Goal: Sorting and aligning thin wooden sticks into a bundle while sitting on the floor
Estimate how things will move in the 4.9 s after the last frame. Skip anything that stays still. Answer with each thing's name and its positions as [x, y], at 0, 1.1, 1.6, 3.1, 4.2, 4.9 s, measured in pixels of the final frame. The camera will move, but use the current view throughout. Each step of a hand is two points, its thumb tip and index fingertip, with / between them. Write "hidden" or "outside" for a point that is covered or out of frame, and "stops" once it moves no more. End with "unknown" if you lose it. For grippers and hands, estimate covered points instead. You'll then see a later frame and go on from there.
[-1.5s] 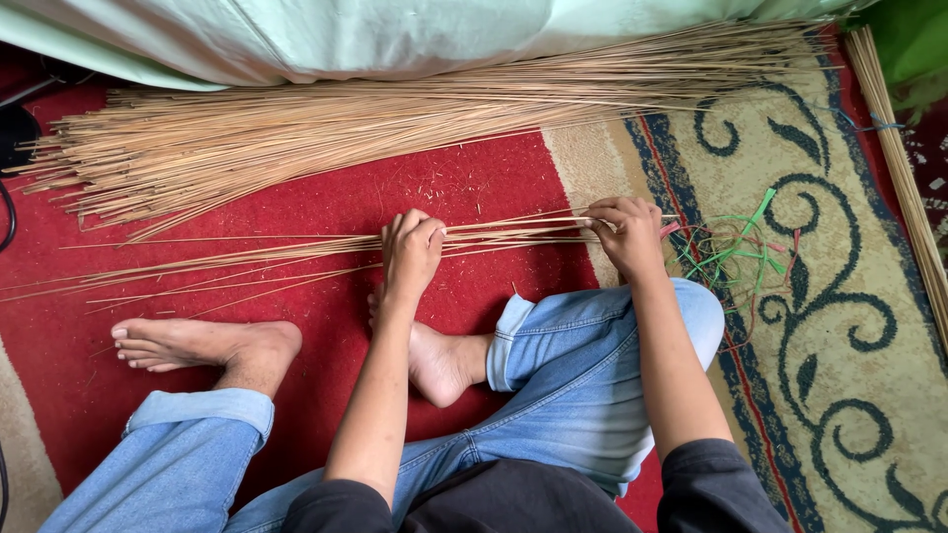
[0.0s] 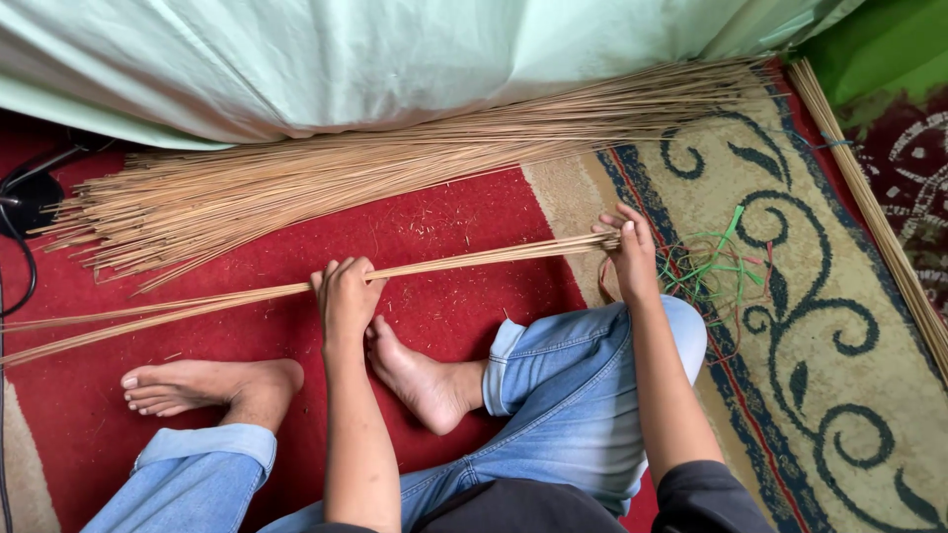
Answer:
small bundle of thin wooden sticks: [355, 277] [384, 279] [387, 291] [386, 274] [383, 297] [381, 295]
left hand: [385, 278]/[370, 284] [439, 270]/[425, 272] [425, 287]/[419, 289] [437, 275]/[422, 274] [423, 285]/[412, 291] [423, 284]/[414, 291]
right hand: [629, 222]/[620, 204] [672, 207]/[637, 197] [709, 225]/[680, 214] [694, 226]/[674, 206] [667, 234]/[673, 222] [667, 227]/[635, 220]

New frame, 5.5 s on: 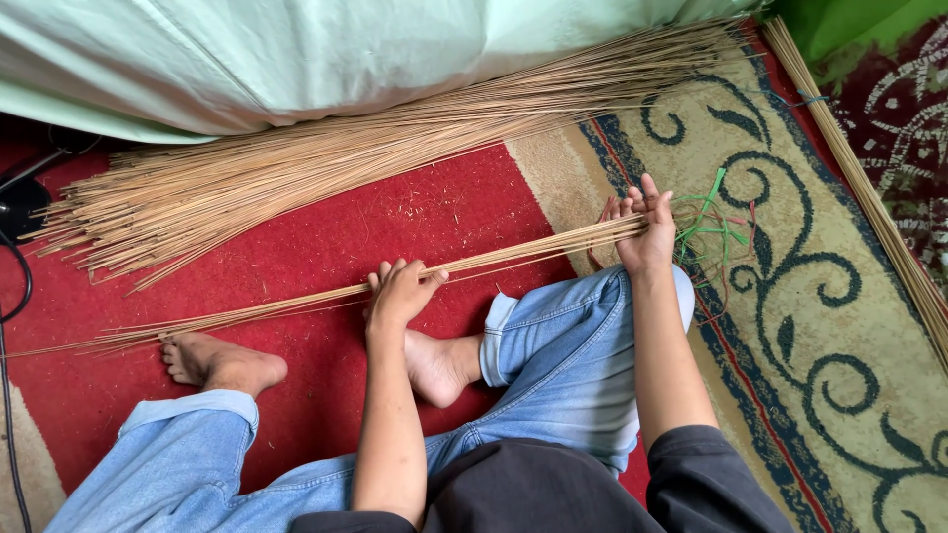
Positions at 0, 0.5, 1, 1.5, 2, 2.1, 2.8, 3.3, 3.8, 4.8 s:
small bundle of thin wooden sticks: [385, 284] [383, 288] [381, 268] [383, 269] [380, 271] [381, 272] [377, 283] [374, 279] [348, 274] [343, 278]
left hand: [446, 269]/[424, 280] [444, 282]/[427, 263] [450, 270]/[431, 260] [448, 259]/[434, 263] [441, 252]/[427, 265] [439, 253]/[425, 266] [434, 261]/[414, 287] [433, 258]/[411, 280] [414, 259]/[389, 279] [408, 250]/[385, 279]
right hand: [672, 190]/[646, 177] [656, 189]/[635, 179] [667, 189]/[623, 181] [669, 191]/[639, 174] [654, 196]/[639, 168] [638, 206]/[635, 168] [621, 198]/[625, 180] [616, 195]/[622, 187] [592, 208]/[595, 203] [615, 202]/[615, 204]

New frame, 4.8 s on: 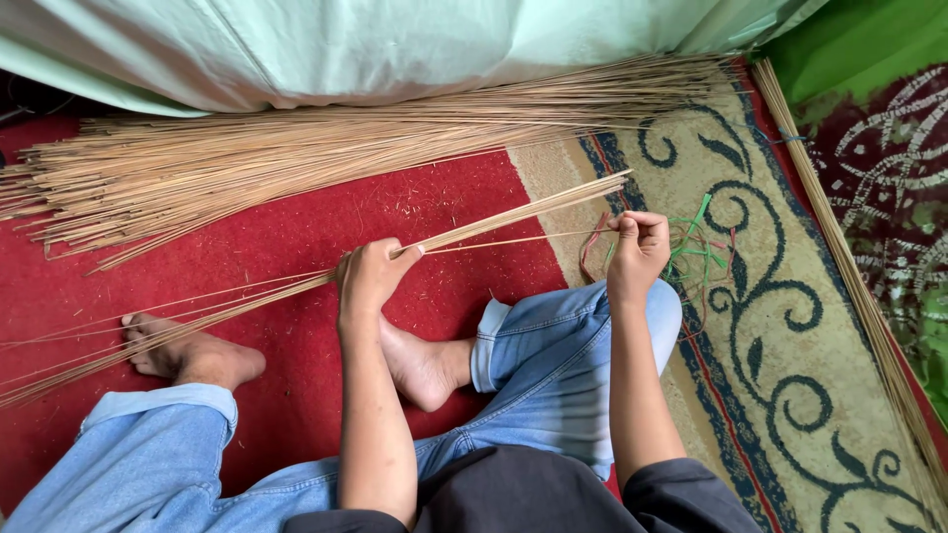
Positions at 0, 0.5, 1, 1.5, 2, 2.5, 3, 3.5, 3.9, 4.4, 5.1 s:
small bundle of thin wooden sticks: [353, 268] [349, 269] [353, 270] [359, 266] [385, 261] [388, 256] [356, 252] [335, 257] [336, 261] [345, 263] [346, 261]
left hand: [421, 245]/[394, 272] [422, 235]/[402, 265] [425, 230]/[405, 257] [432, 234]/[411, 256] [458, 238]/[436, 252] [453, 234]/[439, 252] [384, 250]/[374, 256] [364, 250]/[354, 256] [409, 256]/[384, 260] [418, 250]/[401, 264] [404, 247]/[390, 260]
right hand: [629, 214]/[629, 216] [630, 200]/[631, 195] [536, 225]/[522, 219] [502, 232]/[499, 228] [462, 252]/[459, 248] [556, 205]/[532, 195] [668, 195]/[657, 183] [641, 200]/[630, 185] [634, 208]/[633, 192] [626, 211]/[630, 192] [624, 212]/[613, 197]

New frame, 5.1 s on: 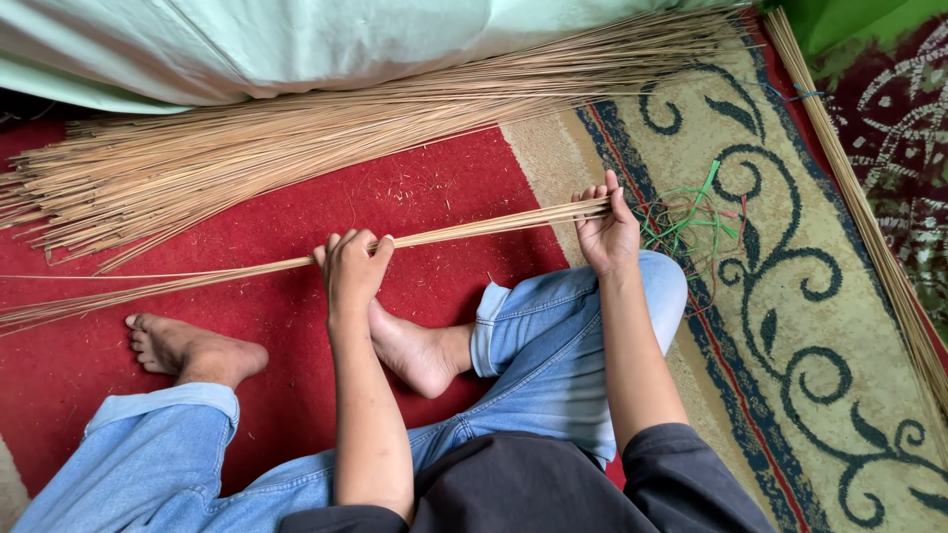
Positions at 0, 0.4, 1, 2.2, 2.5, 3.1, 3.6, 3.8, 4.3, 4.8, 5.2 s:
small bundle of thin wooden sticks: [333, 256] [332, 243] [348, 238] [334, 232] [290, 234] [322, 276] [321, 285] [320, 286] [320, 270] [310, 244] [309, 243]
left hand: [390, 239]/[378, 252] [420, 227]/[395, 239] [437, 227]/[411, 235] [372, 220]/[354, 233] [348, 221]/[336, 228] [361, 266]/[355, 268] [365, 267]/[355, 272] [366, 265]/[358, 270] [398, 260]/[381, 257] [384, 232]/[375, 229] [378, 198]/[360, 173]
right hand: [621, 189]/[609, 173] [644, 189]/[630, 173] [655, 191]/[624, 168] [692, 154]/[668, 138] [634, 151]/[600, 154] [614, 172]/[588, 169] [619, 182]/[596, 174] [591, 187]/[578, 186] [545, 225]/[548, 216] [523, 208]/[532, 201] [513, 214]/[523, 194]

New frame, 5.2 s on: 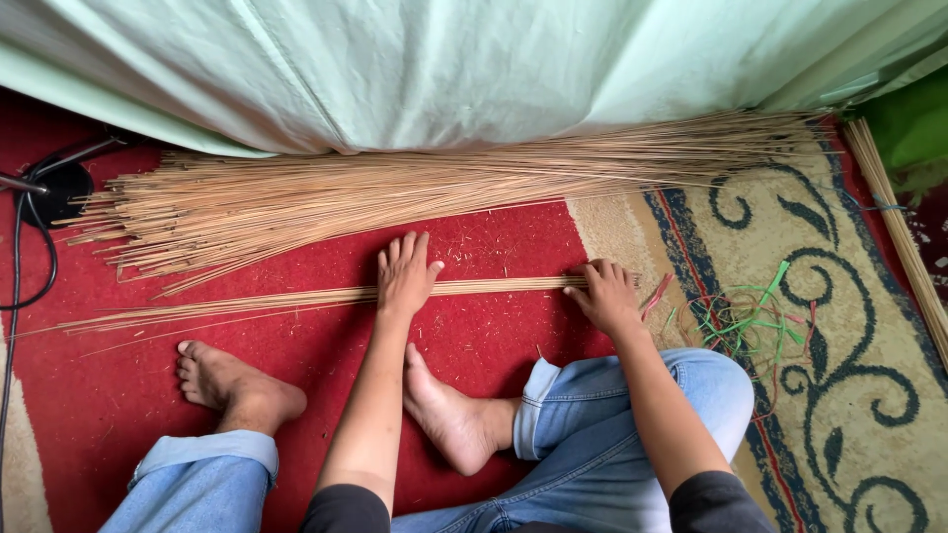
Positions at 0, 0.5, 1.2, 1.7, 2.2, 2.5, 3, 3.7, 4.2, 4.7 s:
single thin wooden stick: hidden [408, 223] [394, 245] [468, 301] [622, 279] [639, 294] [719, 288] [580, 263] [270, 354] [311, 330]
left hand: [440, 262]/[426, 235] [424, 251]/[415, 227] [391, 257]/[397, 243] [479, 299]/[482, 299] [472, 328]/[457, 331] [465, 335]/[449, 334] [444, 337]/[438, 344] [443, 350]/[444, 331] [320, 342]/[371, 315] [456, 346]/[456, 355]
right hand: [570, 292]/[582, 273] [572, 296]/[578, 277] [575, 294]/[569, 274] [557, 291]/[566, 258] [608, 299]/[596, 285] [580, 295]/[589, 285] [554, 315]/[540, 304] [514, 335]/[502, 337] [578, 323]/[571, 317] [599, 328]/[602, 321]

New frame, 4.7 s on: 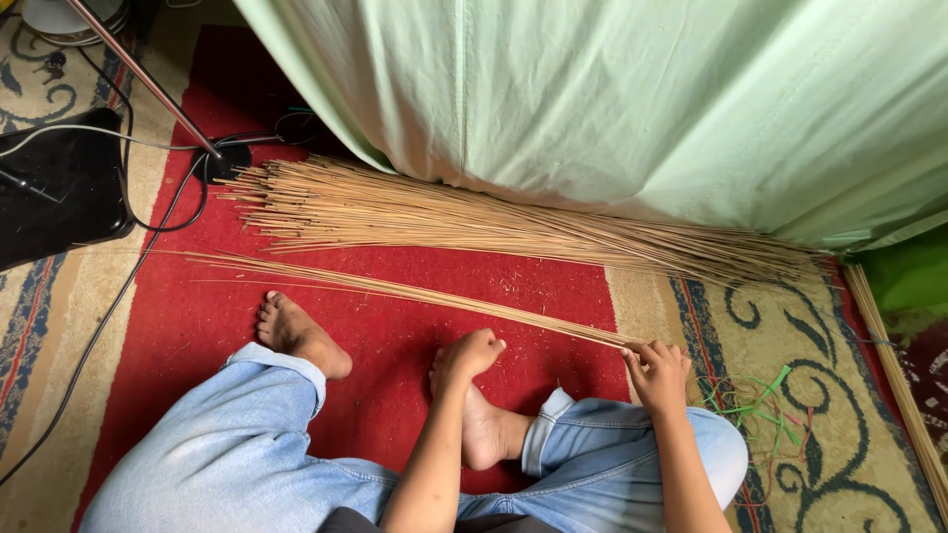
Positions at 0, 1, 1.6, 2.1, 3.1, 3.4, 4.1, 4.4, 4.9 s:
single thin wooden stick: [393, 295] [441, 325] [478, 332] [479, 337] [487, 332] [486, 330] [480, 306] [489, 310] [429, 393]
left hand: [501, 339]/[496, 351] [502, 336]/[486, 335] [498, 334]/[492, 343] [491, 336]/[487, 348] [498, 332]/[493, 337] [499, 332]/[493, 335] [557, 336]/[541, 339] [598, 364]/[576, 350] [490, 402]/[472, 399]
right hand: [622, 352]/[624, 348] [657, 356]/[658, 357] [633, 365]/[641, 366] [646, 355]/[655, 359] [631, 362]/[640, 361] [631, 362]/[639, 361] [683, 398]/[682, 397] [699, 423]/[694, 422] [643, 428]/[640, 425]

